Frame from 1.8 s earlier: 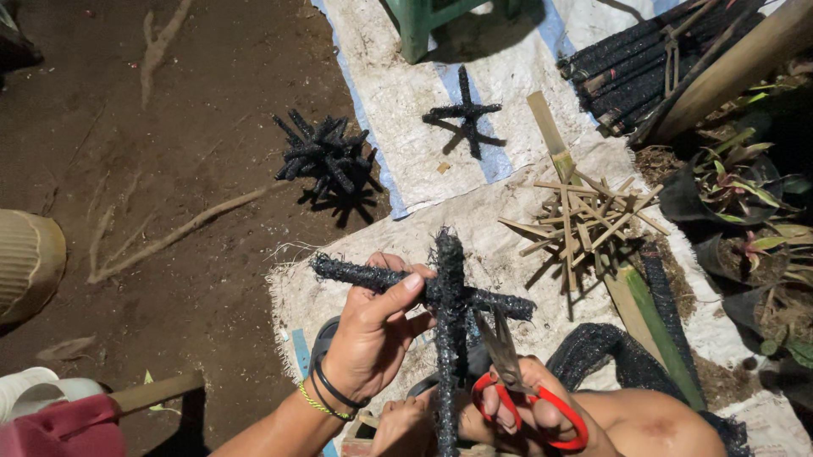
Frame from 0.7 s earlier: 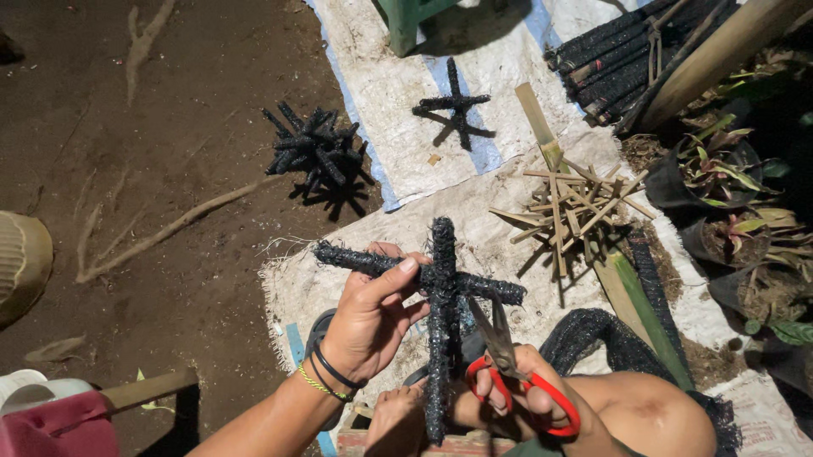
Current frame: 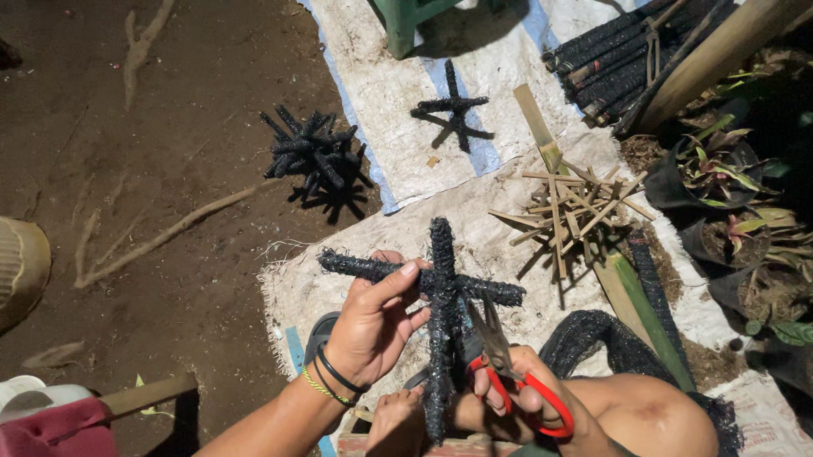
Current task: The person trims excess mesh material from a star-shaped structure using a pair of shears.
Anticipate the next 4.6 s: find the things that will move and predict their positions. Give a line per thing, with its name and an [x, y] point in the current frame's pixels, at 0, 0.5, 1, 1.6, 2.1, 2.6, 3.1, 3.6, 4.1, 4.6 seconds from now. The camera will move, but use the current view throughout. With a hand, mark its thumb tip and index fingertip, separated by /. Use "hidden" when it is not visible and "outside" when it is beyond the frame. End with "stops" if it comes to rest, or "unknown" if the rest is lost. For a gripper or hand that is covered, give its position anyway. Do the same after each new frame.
black mesh-wrapped star: [442, 282] [444, 283] [451, 292] [439, 277] [433, 267] [443, 273] [456, 282] [436, 269] [445, 283] [454, 290]
red-handled shears: [506, 367] [505, 367] [509, 367] [523, 362] [504, 369] [498, 362] [500, 361] [514, 358] [516, 368] [512, 367]
left hand: [408, 269]/[402, 265] [407, 270]/[405, 261] [422, 281]/[409, 274] [404, 267]/[397, 263] [399, 263]/[389, 254] [410, 276]/[390, 262] [424, 286]/[403, 272] [400, 266]/[393, 262] [413, 278]/[403, 270] [422, 287]/[408, 270]
right hand: [530, 401]/[483, 389] [534, 402]/[484, 390] [553, 395]/[484, 388] [522, 343]/[482, 372] [520, 403]/[478, 384] [479, 373]/[487, 353] [491, 355]/[488, 352] [513, 390]/[501, 332] [553, 392]/[491, 393] [556, 390]/[493, 371]

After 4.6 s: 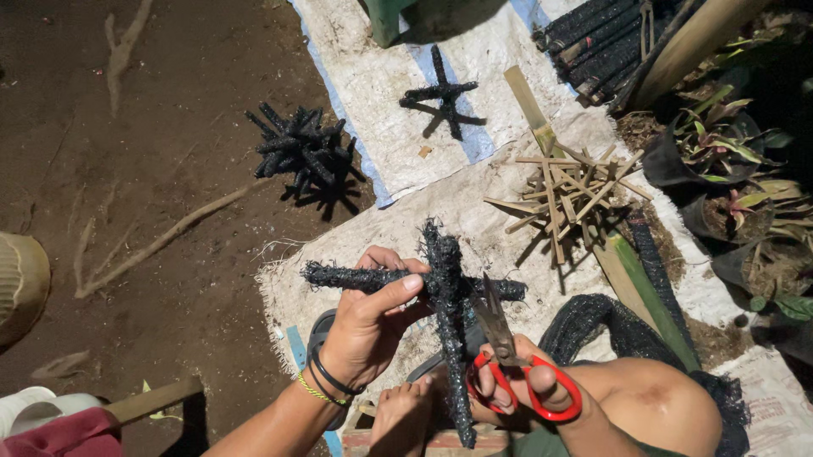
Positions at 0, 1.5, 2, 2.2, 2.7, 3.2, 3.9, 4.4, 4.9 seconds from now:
black mesh-wrapped star: [445, 284] [440, 283] [421, 272] [429, 285] [418, 265] [414, 273] [403, 289] [401, 288] [396, 284]
red-handled shears: [509, 358] [499, 360] [516, 359] [515, 360] [527, 353] [504, 356] [486, 364] stops
left hand: [412, 283]/[398, 267] [405, 292]/[386, 263] [390, 275]/[375, 262] [396, 286]/[379, 263] [384, 261]/[373, 255] [380, 252]/[373, 257] [386, 252]/[372, 249] [383, 250]/[369, 247] [378, 248]/[363, 247]
right hand: [554, 380]/[492, 363] [554, 378]/[480, 351] [578, 372]/[490, 389] [573, 374]/[486, 387] [590, 378]/[504, 387] [549, 377]/[487, 390] [490, 399]/[471, 382] [482, 386]/[488, 380] [477, 402]/[475, 373]

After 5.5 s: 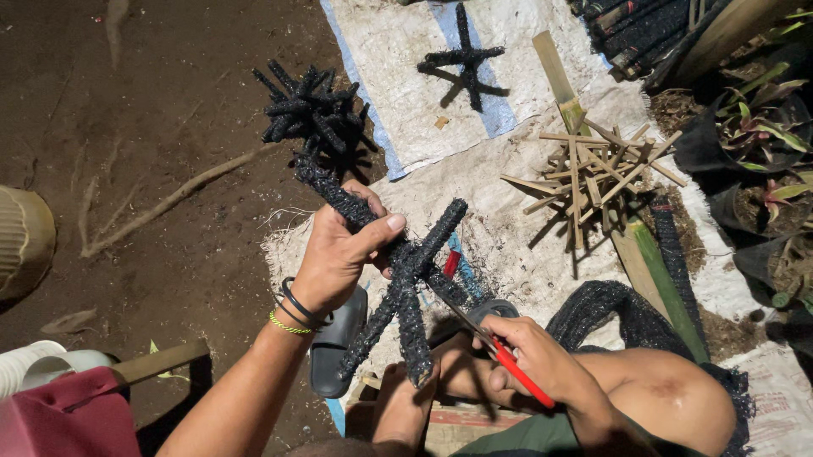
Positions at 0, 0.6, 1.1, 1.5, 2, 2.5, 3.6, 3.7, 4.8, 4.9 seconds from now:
right hand: [482, 386]/[485, 345] [479, 378]/[495, 346] [485, 388]/[484, 350] [487, 378]/[498, 353] [490, 366]/[483, 351] [489, 370]/[490, 344] [489, 372]/[497, 353] [487, 373]/[503, 355] [491, 374]/[486, 359] [490, 379]/[493, 357]

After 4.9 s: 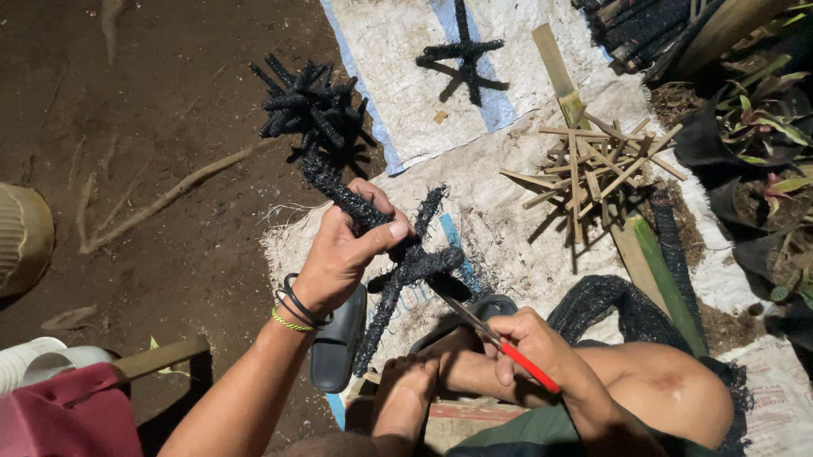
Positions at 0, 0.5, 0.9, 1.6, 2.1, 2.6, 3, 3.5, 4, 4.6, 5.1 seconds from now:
red-handled shears: [497, 339] [495, 338] [487, 333] [492, 330] [491, 330] [493, 335] [493, 318] [493, 322] [493, 319] [492, 313] [495, 320]
left hand: [402, 227]/[386, 210] [400, 229]/[386, 213] [388, 216]/[375, 204] [404, 227]/[388, 215] [391, 219]/[378, 209] [383, 219]/[373, 204] [396, 238]/[382, 217] [394, 240]/[383, 219] [391, 232]/[380, 213] [391, 256]/[381, 221] [384, 259]/[374, 217]
right hand: [491, 375]/[494, 353] [492, 365]/[493, 346] [470, 373]/[493, 332] [477, 360]/[499, 331] [477, 373]/[494, 330] [482, 375]/[487, 328] [478, 354]/[497, 304] [474, 359]/[507, 329] [482, 350]/[490, 323] [474, 346]/[496, 302] [479, 361]/[490, 314]

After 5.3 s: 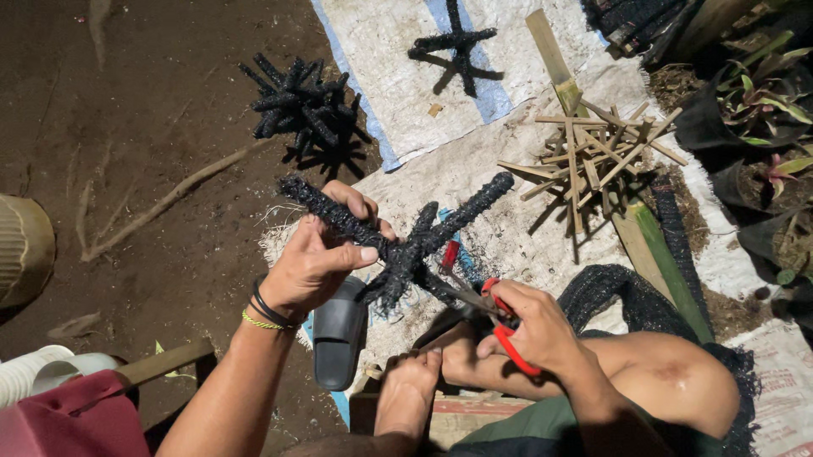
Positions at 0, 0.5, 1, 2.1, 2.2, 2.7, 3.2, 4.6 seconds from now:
black mesh-wrapped star: [405, 256] [398, 246] [399, 253] [425, 277] [424, 267] [427, 216] [410, 208] [394, 224]
red-handled shears: [490, 311] [495, 304] [496, 311] [560, 254] [558, 256] [525, 264] [501, 268] [484, 285]
left hand: [373, 258]/[361, 212] [357, 248]/[344, 207] [350, 256]/[342, 217] [387, 285]/[383, 260] [384, 240]/[399, 245] [402, 245]/[399, 247] [391, 239]/[383, 225] [386, 238]/[361, 249]
right hand: [475, 354]/[493, 303] [478, 340]/[491, 297] [479, 342]/[486, 284] [516, 279]/[521, 257] [510, 278]/[516, 260] [500, 272]/[502, 262] [479, 304]/[511, 257] [471, 316]/[489, 274]

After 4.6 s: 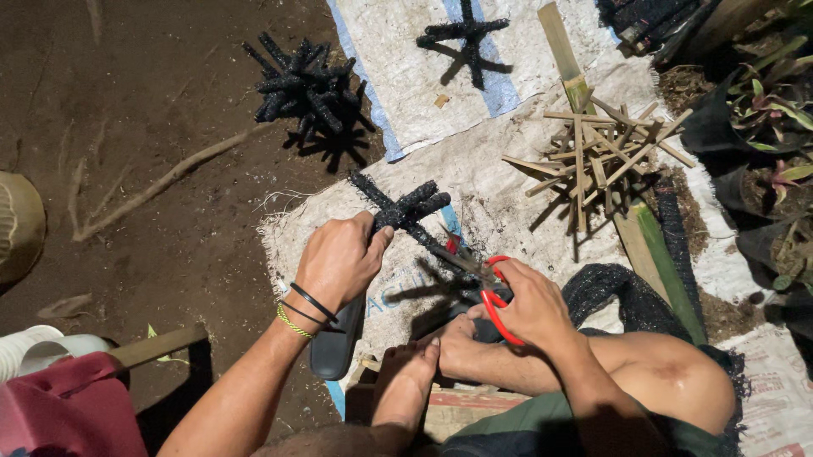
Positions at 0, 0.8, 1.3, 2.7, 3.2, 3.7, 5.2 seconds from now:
black mesh-wrapped star: [399, 215] [397, 208] [405, 209] [412, 199] [429, 226] [395, 243] [377, 231]
red-handled shears: [486, 279] [484, 283] [483, 284] [497, 270] [525, 257] [489, 291] [477, 296]
left hand: [391, 229]/[365, 240] [386, 225]/[361, 237] [389, 230]/[372, 230] [379, 226]/[374, 217] [404, 253]/[410, 226] [390, 262]/[385, 255] [371, 250]/[372, 220]
right hand: [473, 310]/[492, 269] [479, 304]/[481, 295] [478, 310]/[484, 280] [486, 289]/[476, 283] [496, 274]/[494, 268] [462, 306]/[477, 279] [471, 326]/[482, 296]

